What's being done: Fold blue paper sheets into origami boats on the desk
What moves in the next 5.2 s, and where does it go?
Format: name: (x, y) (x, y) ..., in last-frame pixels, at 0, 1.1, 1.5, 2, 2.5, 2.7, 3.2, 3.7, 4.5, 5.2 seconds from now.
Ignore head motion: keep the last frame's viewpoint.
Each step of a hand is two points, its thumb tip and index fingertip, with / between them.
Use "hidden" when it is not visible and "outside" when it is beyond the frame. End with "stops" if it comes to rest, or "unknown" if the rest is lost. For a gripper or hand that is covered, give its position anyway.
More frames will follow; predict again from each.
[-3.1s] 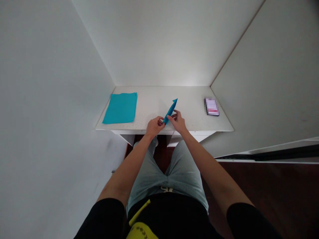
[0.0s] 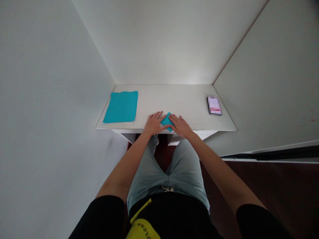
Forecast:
left hand: (168, 125)/(167, 116) (166, 124)/(166, 122) (164, 120)/(163, 120) (164, 121)/(165, 116) (163, 120)/(166, 117) (163, 121)/(167, 119) (168, 128)/(168, 122) (162, 117)/(162, 116) (166, 124)/(166, 123) (162, 120)/(166, 120)
right hand: (169, 125)/(167, 116) (176, 130)/(174, 121) (180, 120)/(178, 115) (165, 129)/(164, 119) (175, 131)/(178, 118) (175, 132)/(179, 118) (179, 129)/(179, 129) (178, 118)/(180, 119) (172, 124)/(170, 119) (176, 131)/(178, 118)

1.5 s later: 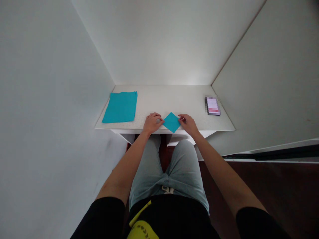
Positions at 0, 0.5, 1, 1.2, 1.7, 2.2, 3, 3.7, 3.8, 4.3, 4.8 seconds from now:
folded blue origami paper: (172, 122) (173, 119) (172, 122) (172, 122) (170, 127) (171, 118) (170, 124) (171, 124) (171, 124) (174, 124) (169, 116)
left hand: (163, 121)/(162, 121) (163, 121)/(164, 116) (162, 121)/(165, 117) (162, 121)/(166, 119) (167, 129)/(168, 122) (162, 117)/(162, 116) (165, 124)/(165, 124) (161, 120)/(165, 121) (159, 119)/(165, 120) (172, 128)/(173, 126) (164, 114)/(165, 114)
right hand: (179, 120)/(178, 116) (164, 129)/(163, 119) (174, 131)/(177, 118) (175, 132)/(178, 118) (178, 129)/(178, 129) (177, 119)/(179, 120) (172, 124)/(169, 119) (175, 131)/(177, 118) (176, 130)/(178, 118) (178, 126)/(177, 119) (174, 119)/(172, 115)

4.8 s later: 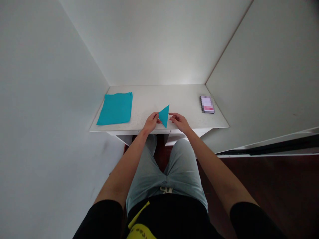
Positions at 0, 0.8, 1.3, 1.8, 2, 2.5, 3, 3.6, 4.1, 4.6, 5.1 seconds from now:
left hand: (159, 114)/(161, 114) (163, 117)/(165, 116) (168, 125)/(167, 118) (163, 119)/(164, 114) (161, 118)/(163, 114) (164, 118)/(160, 112) (160, 113)/(158, 117) (163, 114)/(163, 117) (150, 108)/(153, 110) (164, 117)/(162, 116) (157, 111)/(157, 114)
right hand: (170, 118)/(168, 114) (168, 122)/(168, 120) (167, 121)/(167, 120) (170, 118)/(168, 115) (170, 117)/(168, 115) (168, 120)/(167, 119) (164, 124)/(168, 125) (169, 116)/(171, 120) (177, 112)/(178, 115) (172, 116)/(173, 117) (171, 115)/(168, 122)

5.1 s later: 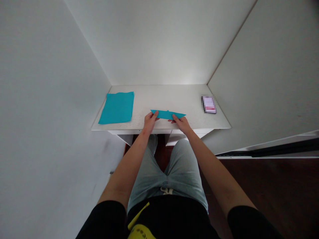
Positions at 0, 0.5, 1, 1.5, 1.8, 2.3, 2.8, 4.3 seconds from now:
folded blue origami paper: (167, 115) (167, 114) (165, 116) (158, 119) (176, 107) (198, 96) stops
left hand: (159, 111)/(158, 113) (154, 108)/(156, 111) (150, 107)/(154, 110) (141, 108)/(149, 109) (139, 109)/(149, 109) (141, 109)/(150, 110) (152, 110)/(152, 111) unknown
right hand: (172, 115)/(170, 121) (180, 109)/(175, 108) (178, 113)/(176, 110) (170, 120)/(169, 121) (186, 111)/(186, 112) (204, 102)/(202, 101) (185, 108)/(186, 106) (172, 114)/(174, 116)

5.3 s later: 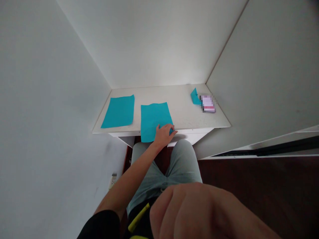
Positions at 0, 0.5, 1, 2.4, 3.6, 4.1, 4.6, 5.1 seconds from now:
blue paper sheet: (157, 121) (161, 124) (164, 117) (167, 120) (163, 116) stops
left hand: (175, 131)/(174, 131) (180, 131)/(178, 130) (183, 126)/(183, 119) (160, 118)/(155, 111) (164, 122)/(159, 112) (166, 127)/(159, 113) (158, 125)/(158, 121) (167, 123)/(163, 118)

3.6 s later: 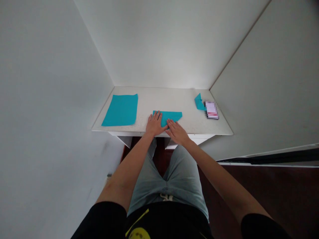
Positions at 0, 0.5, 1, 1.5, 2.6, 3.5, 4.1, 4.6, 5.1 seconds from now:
blue paper sheet: (166, 118) (168, 119) (166, 120) (168, 119) (166, 118) (163, 120) (169, 122) (166, 122) (173, 121)
left hand: (167, 124)/(162, 113) (169, 129)/(162, 115) (161, 127)/(161, 122) (171, 126)/(167, 120) (162, 121)/(155, 111) (160, 121)/(161, 119) (162, 124)/(164, 122) (160, 122)/(162, 114) (160, 122)/(162, 116)
right hand: (166, 129)/(166, 120) (172, 120)/(178, 112) (174, 117)/(175, 110) (174, 119)/(173, 111) (169, 124)/(169, 119) (159, 127)/(161, 121) (176, 125)/(175, 121) (168, 124)/(166, 117) (176, 129)/(177, 119)

